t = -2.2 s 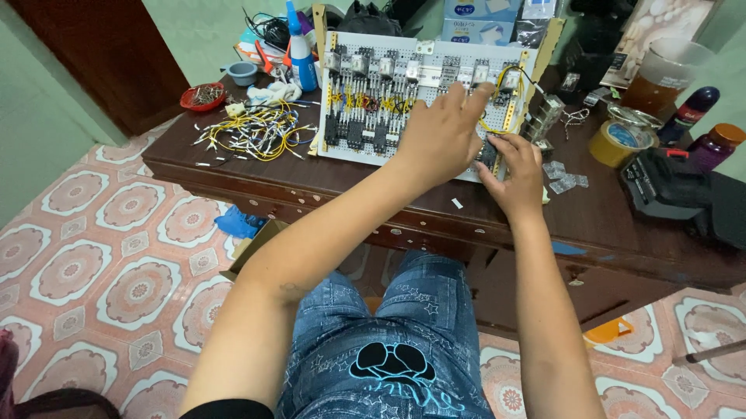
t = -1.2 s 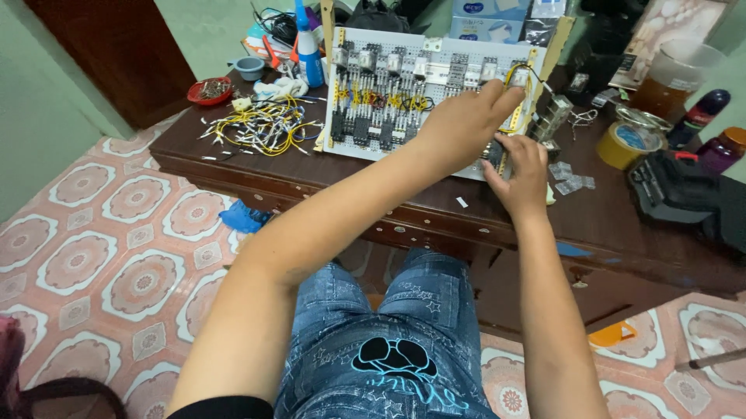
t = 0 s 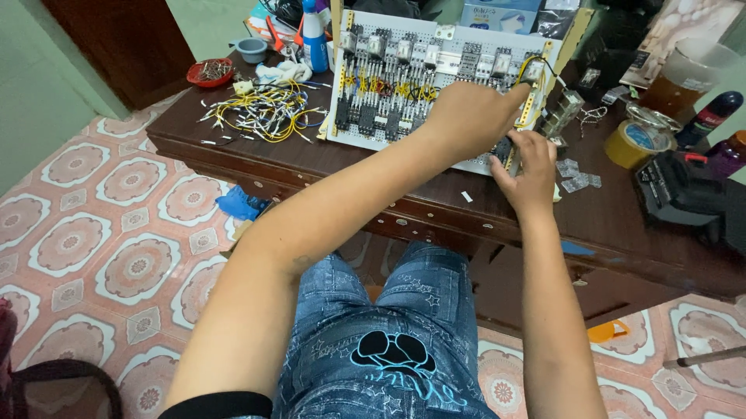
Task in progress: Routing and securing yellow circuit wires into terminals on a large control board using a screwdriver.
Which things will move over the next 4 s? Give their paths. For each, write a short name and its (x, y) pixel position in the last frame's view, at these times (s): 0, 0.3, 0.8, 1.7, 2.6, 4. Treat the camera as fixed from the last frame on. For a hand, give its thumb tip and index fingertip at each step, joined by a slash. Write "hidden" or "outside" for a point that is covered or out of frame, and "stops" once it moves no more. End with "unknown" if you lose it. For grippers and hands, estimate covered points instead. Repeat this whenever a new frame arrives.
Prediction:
orange and purple screwdriver: hidden hidden hidden (488, 136) (457, 129) (414, 167)
left hand: (500, 118)/(522, 85) (506, 124)/(536, 86) (488, 135)/(533, 114) (504, 164)/(497, 136) (452, 140)/(451, 129) (403, 173)/(402, 161)
right hand: (492, 158)/(506, 133) (493, 158)/(507, 132) (491, 158)/(507, 134) (491, 165)/(506, 136) (495, 163)/(509, 134) (500, 122)/(502, 123)

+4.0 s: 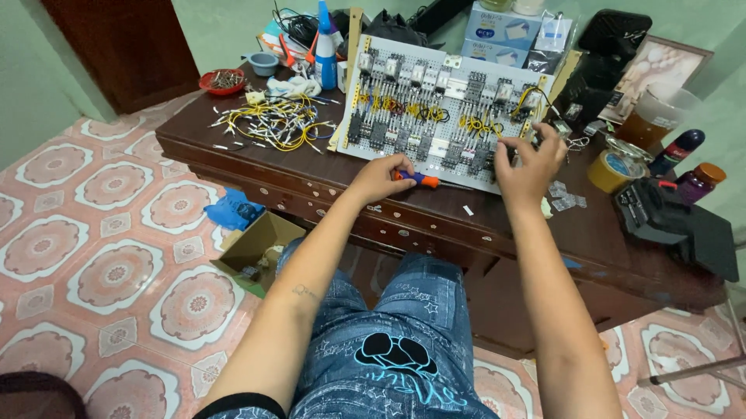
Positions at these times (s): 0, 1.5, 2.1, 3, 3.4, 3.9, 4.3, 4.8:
orange and purple screwdriver: (422, 179) (418, 177) (417, 177) (418, 178) (419, 179) (417, 178) (401, 162) (412, 160)
left hand: (411, 185)/(411, 173) (408, 183)/(409, 174) (407, 183)/(408, 174) (409, 184)/(409, 174) (409, 185)/(409, 174) (406, 187)/(409, 169) (390, 157)/(391, 143) (406, 161)/(402, 145)
right hand: (502, 142)/(504, 143) (491, 134)/(489, 140) (484, 137)/(486, 138) (485, 137)/(487, 137) (475, 151)/(476, 149) (505, 159)/(513, 154) (501, 156)/(510, 146) (490, 163)/(505, 154)

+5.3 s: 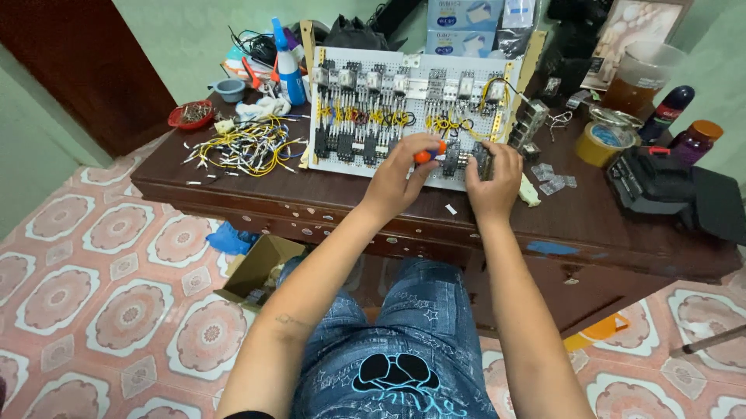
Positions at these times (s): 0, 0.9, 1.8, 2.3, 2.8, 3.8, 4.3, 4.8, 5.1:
left hand: (440, 162)/(439, 145) (469, 142)/(486, 124) (472, 141)/(502, 128) (499, 130)/(516, 85) (482, 118)/(510, 79) (496, 131)/(530, 87) (505, 130)/(549, 76) (483, 130)/(524, 79) (475, 129)/(484, 103)
right hand: (474, 158)/(483, 143) (474, 160)/(483, 145) (476, 156)/(485, 152) (475, 155)/(482, 160) (476, 157)/(485, 154) (475, 153)/(483, 151) (473, 155)/(495, 132) (479, 155)/(489, 172) (476, 155)/(489, 172)

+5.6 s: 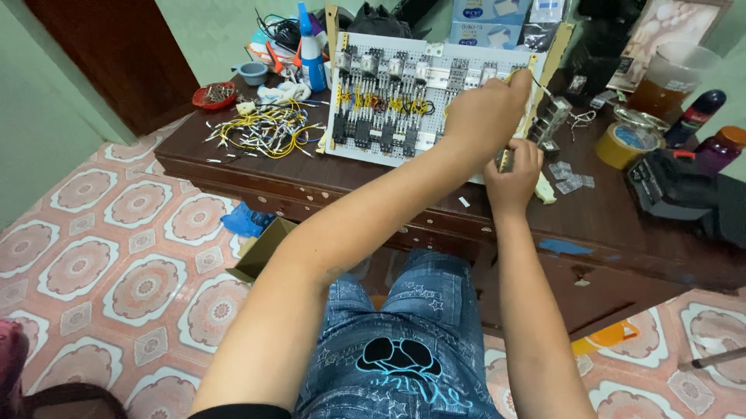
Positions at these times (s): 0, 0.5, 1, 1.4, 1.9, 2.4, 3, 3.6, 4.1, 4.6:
left hand: (503, 102)/(508, 89) (493, 114)/(502, 102) (494, 118)/(513, 97) (493, 122)/(529, 99) (492, 115)/(529, 69) (487, 112)/(521, 82) (492, 103)/(518, 76) (495, 111)/(493, 107) (352, 143)/(365, 149) (368, 152)/(376, 160)
right hand: (495, 151)/(502, 153) (490, 145)/(499, 144) (494, 151)/(500, 143) (488, 147)/(500, 146) (495, 153)/(501, 143) (493, 152)/(500, 142) (491, 151)/(500, 142) (490, 152)/(503, 142) (494, 149)/(500, 137) (487, 145)/(478, 128)

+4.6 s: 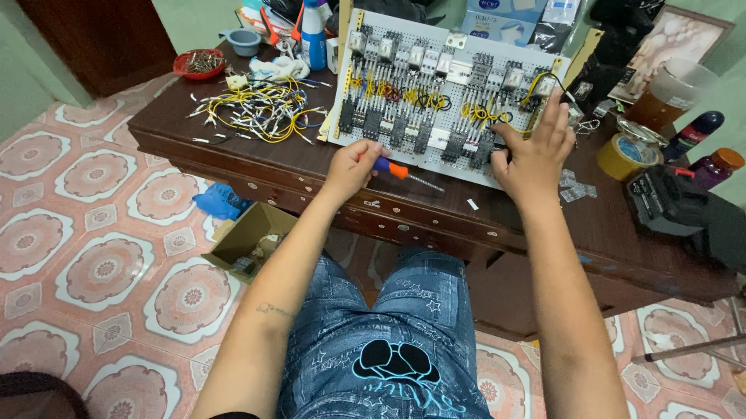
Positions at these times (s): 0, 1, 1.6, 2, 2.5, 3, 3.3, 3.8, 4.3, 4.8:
short yellow circuit wire: (516, 129) (515, 128) (514, 126) (515, 128) (515, 128) (512, 127) (513, 130) (505, 123) (498, 122) (493, 119)
right hand: (503, 148)/(496, 130) (502, 147)/(490, 122) (507, 148)/(503, 127) (502, 149)/(503, 140) (501, 150)/(500, 126) (504, 148)/(516, 143) (507, 141)/(514, 151) (508, 143)/(501, 132) (511, 136)/(494, 129) (513, 136)/(499, 126)

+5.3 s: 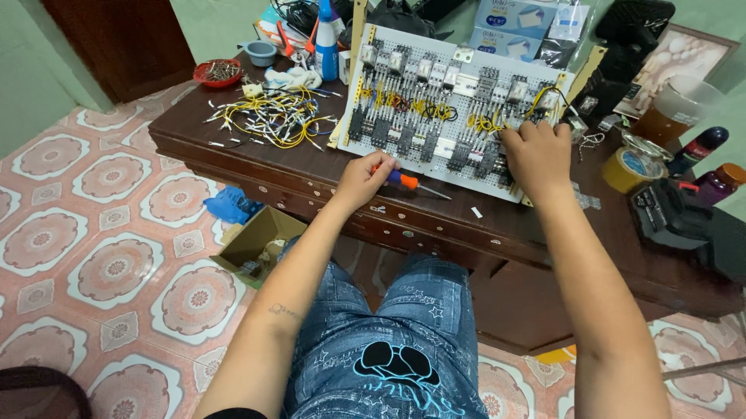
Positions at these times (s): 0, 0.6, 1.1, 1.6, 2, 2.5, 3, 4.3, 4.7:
right hand: (511, 135)/(510, 139) (500, 137)/(513, 146) (513, 135)/(512, 132) (521, 131)/(515, 128) (521, 135)/(511, 134) (508, 134)/(511, 134) (511, 138)/(519, 139) (515, 108)/(533, 73) (527, 118)/(538, 75)

